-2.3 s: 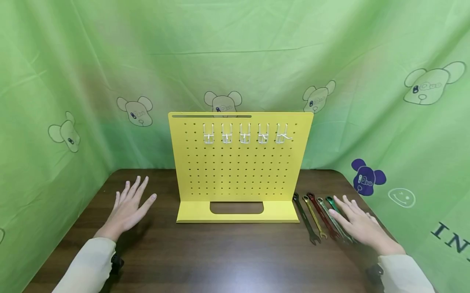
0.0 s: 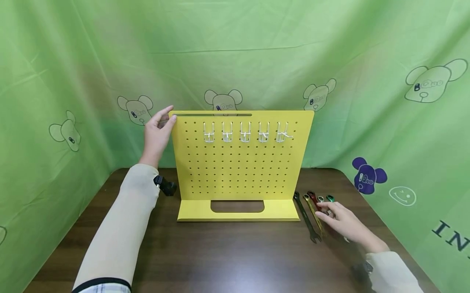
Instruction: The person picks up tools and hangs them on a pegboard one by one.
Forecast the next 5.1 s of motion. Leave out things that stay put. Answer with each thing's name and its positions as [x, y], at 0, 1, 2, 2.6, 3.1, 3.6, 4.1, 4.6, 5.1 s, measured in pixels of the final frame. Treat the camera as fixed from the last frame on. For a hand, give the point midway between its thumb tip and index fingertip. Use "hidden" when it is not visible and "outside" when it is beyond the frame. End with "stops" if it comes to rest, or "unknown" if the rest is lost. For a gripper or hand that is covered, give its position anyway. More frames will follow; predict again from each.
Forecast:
black wrench: [306, 217] [306, 217] [306, 217] [308, 216] [312, 216] [311, 209] [284, 194] [250, 183] [224, 171]
right hand: [328, 209] [316, 211] [320, 215] [318, 214] [321, 213] [319, 204] [293, 192] [258, 181] [233, 169]

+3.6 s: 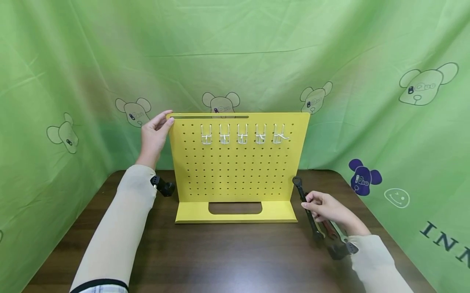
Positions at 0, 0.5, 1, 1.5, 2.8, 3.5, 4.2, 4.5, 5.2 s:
black wrench: [308, 209] [281, 195] [247, 184] [222, 172] [209, 162] stops
right hand: [316, 205] [289, 193] [255, 182] [231, 171] [221, 162] [229, 169] [261, 185] [281, 195] [320, 213]

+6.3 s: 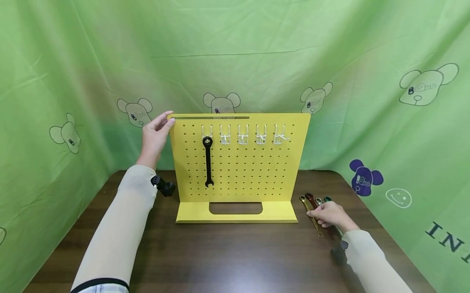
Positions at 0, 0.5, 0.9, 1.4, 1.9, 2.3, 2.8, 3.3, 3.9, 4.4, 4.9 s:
gold wrench: [312, 216] [313, 215] [315, 216] [315, 213] [313, 206] [298, 196] [267, 185] [242, 172] [233, 164] [229, 161] [226, 160]
right hand: [323, 217] [323, 216] [323, 216] [324, 213] [322, 205] [308, 196] [278, 185] [253, 172] [243, 164] [240, 161] [237, 160]

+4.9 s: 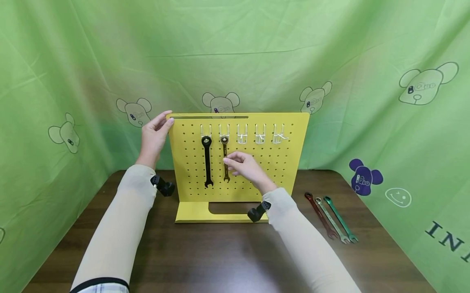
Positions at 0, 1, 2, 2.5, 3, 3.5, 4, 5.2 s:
right hand: [236, 159] [254, 172] [305, 192] [328, 202] [332, 210] stops

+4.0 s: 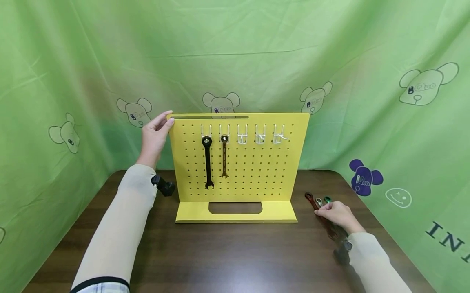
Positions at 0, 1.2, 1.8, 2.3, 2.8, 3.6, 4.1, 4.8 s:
red wrench: [321, 216] [324, 214] [325, 210] [322, 203] [309, 196] [268, 178] [257, 167] [250, 165]
right hand: [330, 213] [332, 212] [333, 207] [330, 202] [318, 196] [279, 178] [267, 167] [261, 163]

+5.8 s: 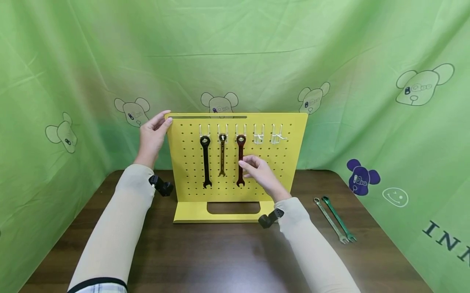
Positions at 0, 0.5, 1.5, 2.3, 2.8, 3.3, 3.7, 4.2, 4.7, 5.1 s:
right hand: [252, 162] [255, 165] [285, 181] [328, 194] [342, 206] [344, 214] [341, 216] stops

